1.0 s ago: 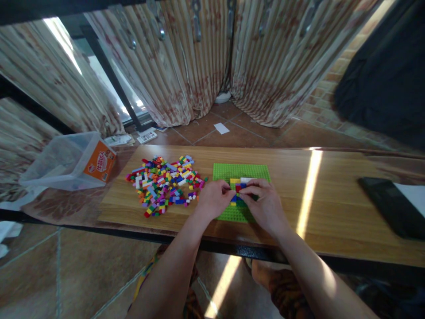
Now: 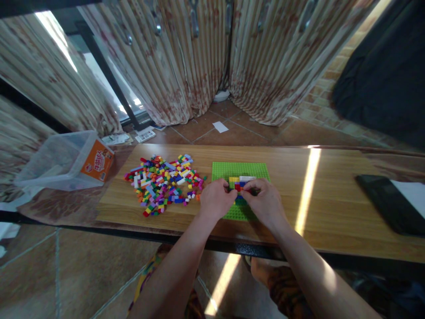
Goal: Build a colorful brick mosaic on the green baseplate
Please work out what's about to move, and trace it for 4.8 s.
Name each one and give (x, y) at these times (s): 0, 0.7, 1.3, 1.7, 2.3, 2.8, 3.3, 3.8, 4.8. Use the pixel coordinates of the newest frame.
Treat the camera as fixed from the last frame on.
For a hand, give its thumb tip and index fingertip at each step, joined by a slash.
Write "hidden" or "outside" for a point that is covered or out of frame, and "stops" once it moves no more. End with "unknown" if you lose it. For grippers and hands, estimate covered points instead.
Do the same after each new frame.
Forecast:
small yellow brick: hidden hidden hidden hidden (206, 184) (226, 186) (243, 186) (254, 191) (249, 192)
left hand: (234, 191)/(229, 189) (224, 183)/(226, 186) (179, 181)/(184, 179) (186, 188)/(191, 186) (205, 184)/(206, 184) (228, 187)/(227, 188) (246, 187)/(245, 190) (232, 182)/(232, 190) (233, 189)/(234, 188)
right hand: (243, 190)/(243, 191) (252, 179)/(253, 181) (249, 179)/(251, 182) (246, 181)/(247, 183) (246, 180)/(246, 182) (261, 177)/(260, 176) (244, 192)/(238, 188) (255, 194)/(252, 193) (251, 191)/(249, 191)

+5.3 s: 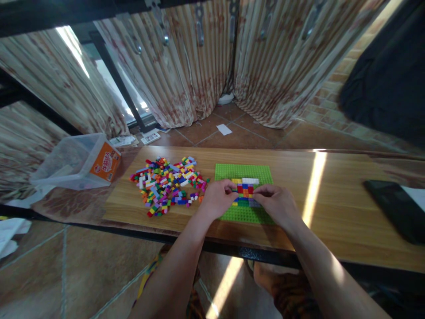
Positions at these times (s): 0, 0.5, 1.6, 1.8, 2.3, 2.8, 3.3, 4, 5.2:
orange brick: hidden hidden (201, 200) (203, 198) (234, 192) (246, 189) (235, 189) hidden hidden
left hand: (237, 195)/(238, 192) (232, 188)/(233, 189) (199, 203)/(205, 200) (200, 201)/(205, 200) (234, 196)/(236, 196) (243, 193)/(249, 186) (237, 196)/(240, 188) (190, 193)/(196, 188) (175, 164)/(174, 168)
right hand: (254, 194)/(252, 195) (265, 183)/(266, 184) (254, 181)/(255, 182) (255, 181)/(257, 181) (244, 190)/(243, 188) (253, 190)/(250, 184) (234, 192)/(235, 188) (229, 186)/(230, 187) (212, 202)/(207, 205)

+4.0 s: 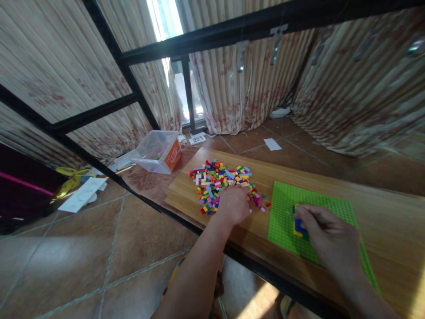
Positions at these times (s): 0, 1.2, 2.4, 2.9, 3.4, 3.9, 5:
orange brick: hidden hidden hidden (242, 197) (321, 222) (337, 232) (336, 230)
lime green brick: hidden (294, 238) (342, 216) (353, 212) (372, 213) (395, 219) (358, 236)
left hand: (245, 201)/(251, 198) (238, 169)/(234, 172) (268, 194)/(267, 197) (241, 199)/(244, 200) (325, 229)/(326, 225) (341, 235)/(339, 236) (329, 233)/(336, 233)
right hand: (300, 209)/(296, 210) (279, 220)/(270, 221) (349, 222)/(342, 213) (358, 218)/(357, 211) (379, 217)/(375, 211) (407, 224)/(395, 216) (366, 240)/(361, 234)

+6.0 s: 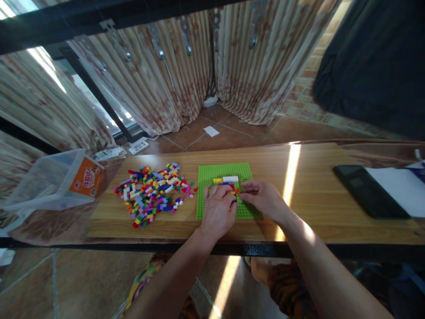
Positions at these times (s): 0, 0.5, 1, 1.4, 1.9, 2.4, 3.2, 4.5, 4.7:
left hand: (236, 202)/(236, 203) (235, 203)/(236, 203) (218, 192)/(224, 190) (190, 179)/(195, 178) (167, 184)/(171, 182) (144, 191)/(152, 185) (172, 194)/(175, 196) (164, 189)/(168, 186) (166, 194)/(172, 191)
right hand: (239, 196)/(239, 188) (238, 196)/(240, 192) (240, 184)/(241, 190) (235, 199)/(240, 189) (235, 198)/(241, 192) (239, 189)/(242, 193) stops

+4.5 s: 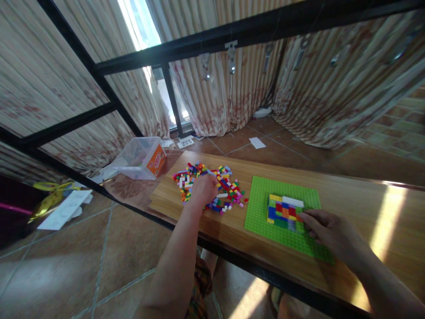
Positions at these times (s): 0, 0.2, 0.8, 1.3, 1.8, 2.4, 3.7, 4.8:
light blue brick: hidden hidden hidden (269, 203) (287, 211) (295, 218) (289, 218) (289, 220)
left hand: (215, 187)/(218, 185) (216, 192)/(221, 191) (230, 167)/(228, 168) (268, 206)/(271, 204) (285, 214)/(294, 215) (292, 218)/(295, 223) (289, 222)/(291, 224) (222, 183)/(227, 180)
right hand: (299, 215)/(298, 219) (299, 216)/(299, 218) (297, 212)/(296, 217) (303, 212)/(298, 215) (309, 214)/(303, 217) (308, 215)/(303, 218) (294, 215)/(295, 213) (300, 211)/(296, 216)

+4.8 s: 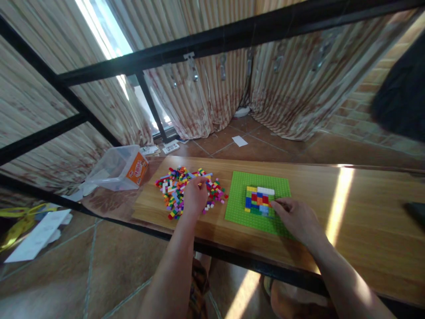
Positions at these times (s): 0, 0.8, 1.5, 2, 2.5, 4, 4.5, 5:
red brick: hidden hidden hidden (156, 186) (157, 186) (230, 198) (216, 195) (195, 180)
left hand: (202, 185)/(207, 181) (207, 190)/(210, 186) (159, 189)/(162, 184) (158, 188)/(157, 183) (159, 188)/(159, 186) (233, 202)/(234, 198) (218, 198)/(219, 194) (199, 180)/(199, 178)

